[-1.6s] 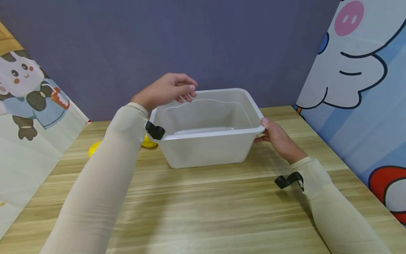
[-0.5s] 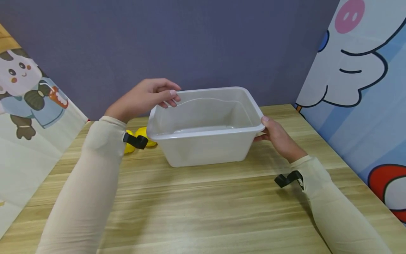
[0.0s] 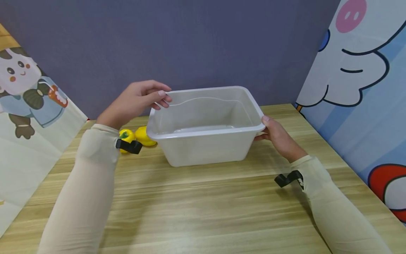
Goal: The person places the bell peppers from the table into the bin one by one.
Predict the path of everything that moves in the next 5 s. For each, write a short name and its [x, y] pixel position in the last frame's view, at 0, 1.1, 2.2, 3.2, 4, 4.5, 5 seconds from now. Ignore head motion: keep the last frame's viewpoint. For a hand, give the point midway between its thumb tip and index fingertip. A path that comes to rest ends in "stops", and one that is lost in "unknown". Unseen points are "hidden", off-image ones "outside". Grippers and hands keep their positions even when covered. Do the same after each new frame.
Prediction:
left hand: [168, 92] [148, 105] [132, 116] [127, 121] [100, 126] [96, 134] [98, 138]

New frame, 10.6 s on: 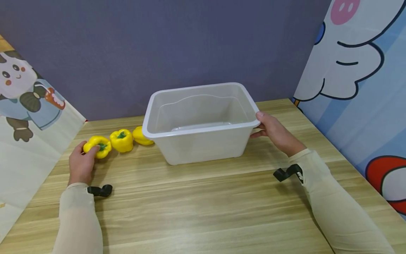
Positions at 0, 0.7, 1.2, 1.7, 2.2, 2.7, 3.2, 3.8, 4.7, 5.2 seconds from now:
yellow bell pepper: [98, 147] [97, 147] [97, 144] [97, 144] [95, 142] [95, 142] [94, 141] [95, 140] [95, 135] [98, 134]
left hand: [88, 143] [89, 142] [90, 139] [89, 139] [89, 138] [87, 137] [87, 137] [88, 136] [90, 131] [93, 130]

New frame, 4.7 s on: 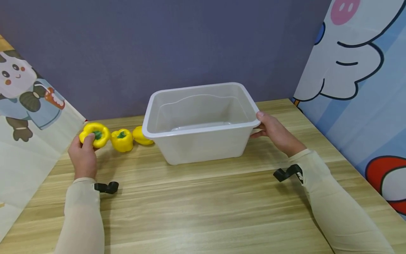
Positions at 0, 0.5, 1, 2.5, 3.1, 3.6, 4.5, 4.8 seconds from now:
yellow bell pepper: [95, 135] [98, 134] [99, 132] [110, 127] [114, 127] [118, 126] [120, 125] [122, 125]
left hand: [90, 131] [93, 129] [94, 128] [106, 124] [111, 123] [115, 123] [118, 121] [119, 120]

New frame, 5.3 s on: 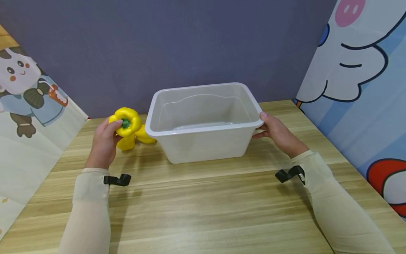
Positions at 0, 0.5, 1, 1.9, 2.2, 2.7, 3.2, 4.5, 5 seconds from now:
yellow bell pepper: [126, 122] [127, 118] [130, 111] [131, 105] [132, 104] [138, 99] [150, 100] [165, 104] [168, 99]
left hand: [122, 117] [123, 113] [126, 105] [128, 99] [129, 98] [137, 93] [151, 90] [167, 94] [170, 91]

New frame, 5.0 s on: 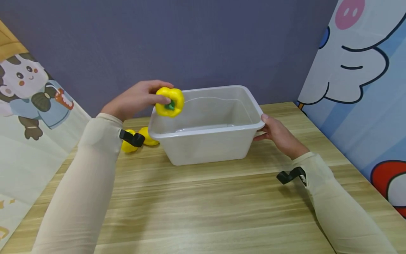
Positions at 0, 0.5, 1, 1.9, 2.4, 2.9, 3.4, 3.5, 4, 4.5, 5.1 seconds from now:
yellow bell pepper: [169, 102] [174, 99] [182, 99] [185, 99] [187, 101] [188, 102] [190, 103] [190, 103] [203, 126] stops
left hand: [172, 93] [175, 91] [181, 92] [184, 92] [186, 94] [187, 96] [190, 96] [189, 97] [189, 94] [184, 92] [174, 86]

